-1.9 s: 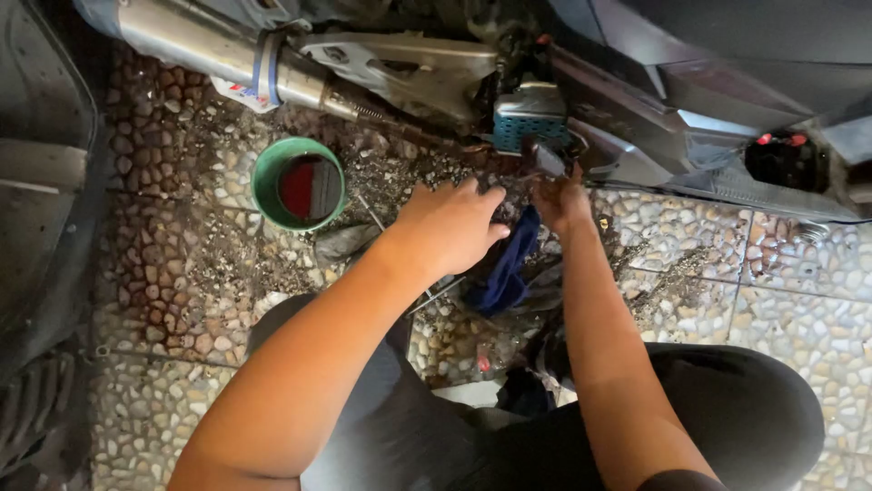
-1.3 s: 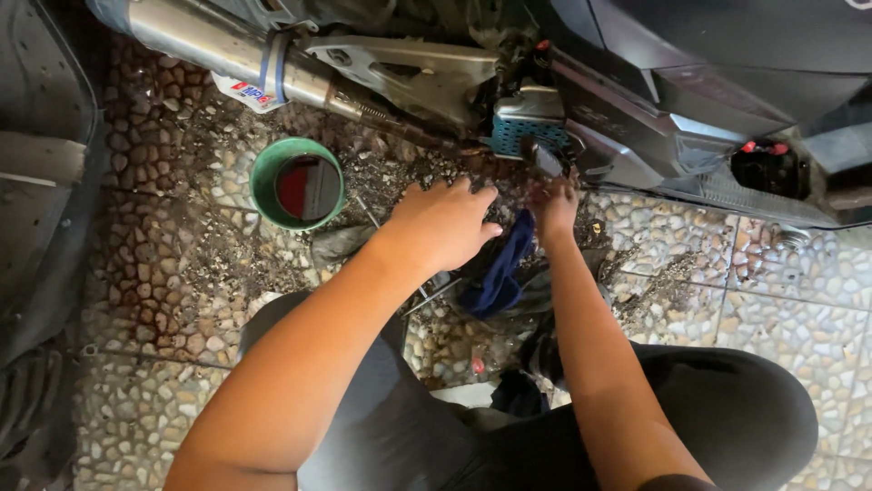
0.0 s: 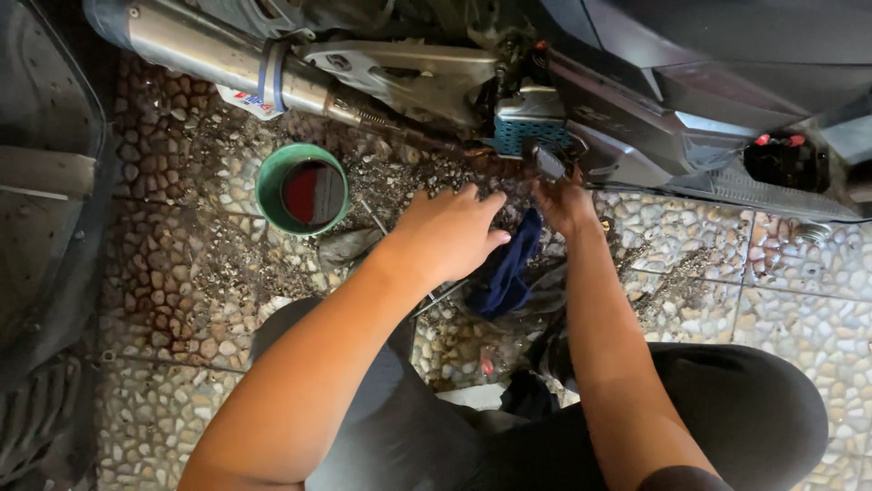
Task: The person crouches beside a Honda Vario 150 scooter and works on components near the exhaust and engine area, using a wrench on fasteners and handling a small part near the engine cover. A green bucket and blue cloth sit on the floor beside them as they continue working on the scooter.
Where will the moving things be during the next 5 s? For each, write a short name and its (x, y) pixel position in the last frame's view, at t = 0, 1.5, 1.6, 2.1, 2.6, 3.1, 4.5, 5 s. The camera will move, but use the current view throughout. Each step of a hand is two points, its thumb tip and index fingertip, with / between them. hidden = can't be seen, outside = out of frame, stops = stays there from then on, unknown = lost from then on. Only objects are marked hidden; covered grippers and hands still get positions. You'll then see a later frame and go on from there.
left hand: (506, 236)/(498, 197) (499, 235)/(492, 196) (500, 234)/(492, 198) (499, 231)/(491, 194) (493, 230)/(487, 185) (492, 215)/(484, 174) (467, 215)/(460, 178) (471, 217)/(462, 184)
right hand: (567, 171)/(571, 158) (584, 165)/(592, 162) (585, 165)/(594, 163) (581, 152)/(545, 153) (568, 169)/(563, 164) (603, 155)/(593, 145) (599, 163)/(603, 162) (585, 162)/(587, 158)

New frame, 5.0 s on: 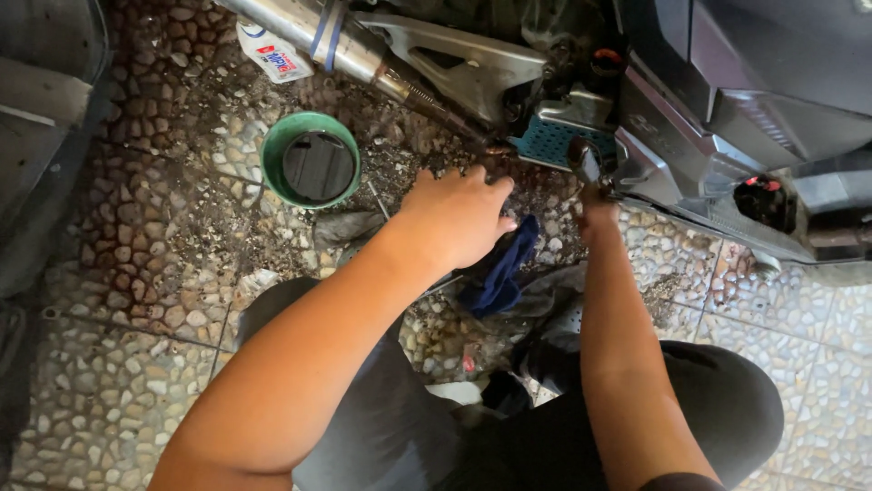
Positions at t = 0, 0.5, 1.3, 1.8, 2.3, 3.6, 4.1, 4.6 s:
small silver wrench: hidden hidden hidden hidden hidden hidden (488, 271) (521, 256)
left hand: (512, 225)/(502, 192) (512, 230)/(502, 192) (518, 237)/(509, 198) (523, 233)/(513, 193) (530, 225)/(517, 189) (532, 242)/(517, 192) (522, 276)/(509, 234) (539, 275)/(525, 255)
right hand: (585, 183)/(586, 180) (554, 208)/(552, 188) (478, 263)/(485, 260) (458, 250)/(461, 242) (454, 255)/(458, 252) (479, 309)/(476, 303) (495, 263)/(481, 256) (522, 261)/(519, 247)

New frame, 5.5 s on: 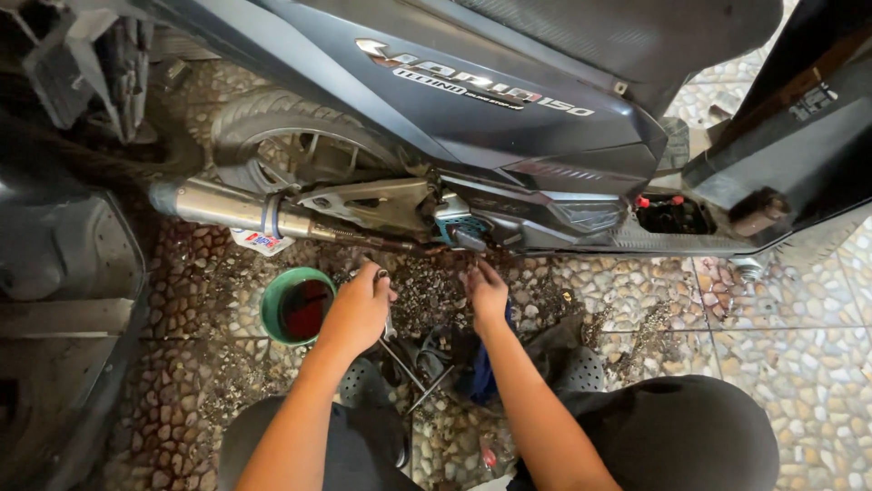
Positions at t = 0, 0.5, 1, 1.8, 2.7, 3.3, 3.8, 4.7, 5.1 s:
small silver wrench: (387, 308) (391, 275) (389, 279) (398, 276) (401, 278) (408, 281) (417, 287) (423, 294) (422, 293)
left hand: (385, 280)/(383, 282) (394, 279)/(387, 278) (392, 285)/(384, 280) (400, 281)/(392, 280) (406, 284)/(398, 281) (410, 287)/(402, 287) (417, 292)/(410, 288) (420, 301)/(417, 295) (418, 301)/(418, 289)
right hand: (473, 270)/(472, 263) (472, 264)/(473, 256) (490, 246)/(494, 240) (477, 256)/(483, 242) (473, 254)/(491, 255) (475, 258)/(492, 257) (500, 266)/(492, 249) (509, 253)/(494, 237) (499, 253)/(488, 240)

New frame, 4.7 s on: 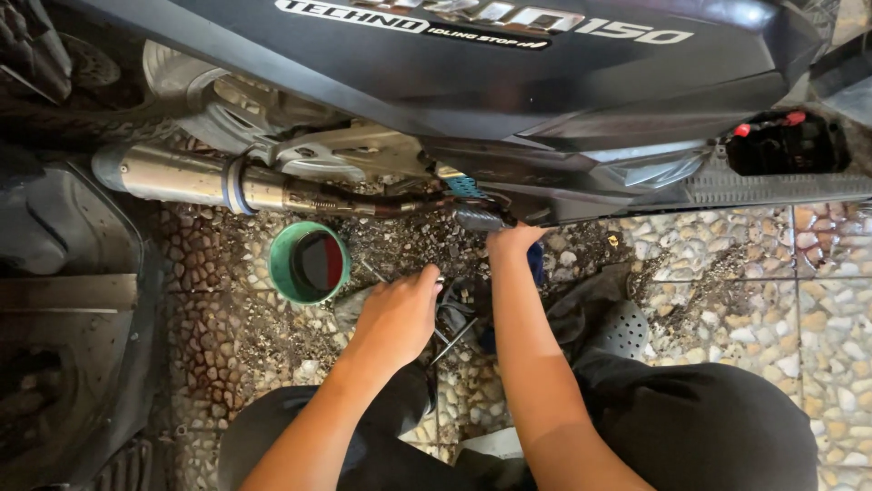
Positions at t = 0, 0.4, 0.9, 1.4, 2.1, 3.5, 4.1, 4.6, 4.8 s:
small silver wrench: (439, 281) (437, 281) (437, 282) (439, 280) (443, 281) (440, 235) hidden hidden hidden
left hand: (434, 292)/(431, 281) (432, 293)/(432, 274) (431, 293)/(432, 275) (432, 293)/(433, 277) (437, 293)/(437, 276) (404, 264)/(397, 246) (377, 276)/(370, 255) (364, 279)/(363, 256) (365, 280)/(364, 256)
right hand: (553, 203)/(536, 180) (541, 197)/(529, 180) (543, 197)/(529, 178) (546, 193)/(533, 171) (546, 191)/(529, 172) (447, 241)/(443, 234) (518, 215)/(531, 191) (532, 187)/(566, 168) (528, 167)/(559, 149)

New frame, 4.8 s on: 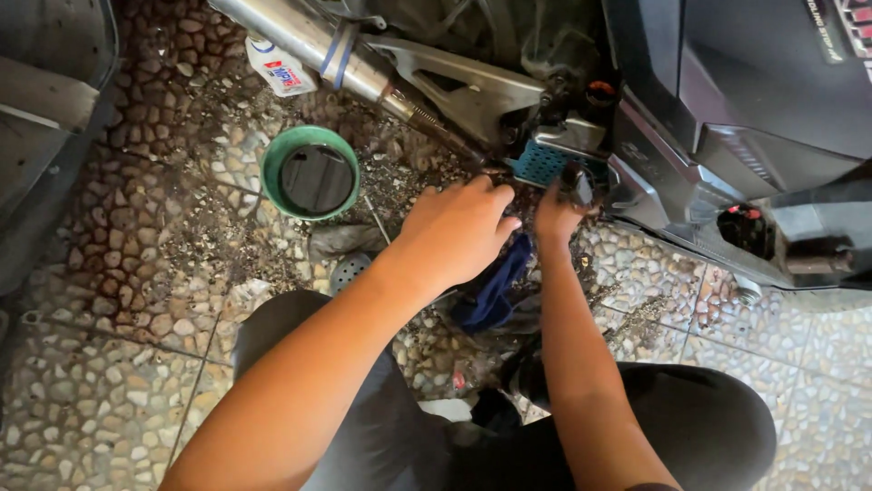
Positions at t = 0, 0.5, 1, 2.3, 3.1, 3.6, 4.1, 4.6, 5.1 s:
right hand: (557, 182)/(584, 177) (561, 188)/(592, 187) (549, 179)/(549, 180) (572, 201)/(602, 193) (572, 201)/(599, 193) (558, 171)/(574, 162) (554, 185)/(577, 175) (568, 204)/(592, 181) (568, 203)/(601, 188)

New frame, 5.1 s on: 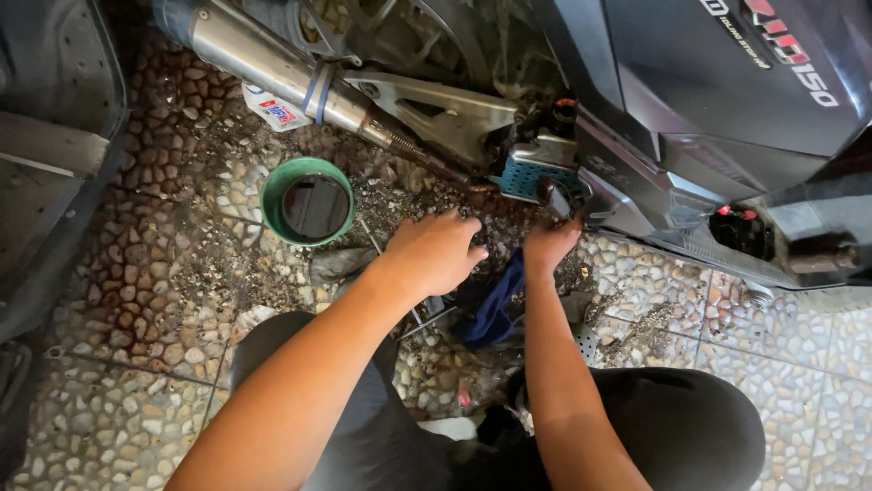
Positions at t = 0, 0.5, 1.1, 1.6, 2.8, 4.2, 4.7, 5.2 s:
right hand: (551, 218)/(582, 202) (552, 210)/(576, 196) (551, 181)/(549, 165) (552, 222)/(571, 209) (557, 208)/(536, 199) (557, 205)/(549, 194) (563, 189)/(545, 181) (578, 203)/(574, 204)

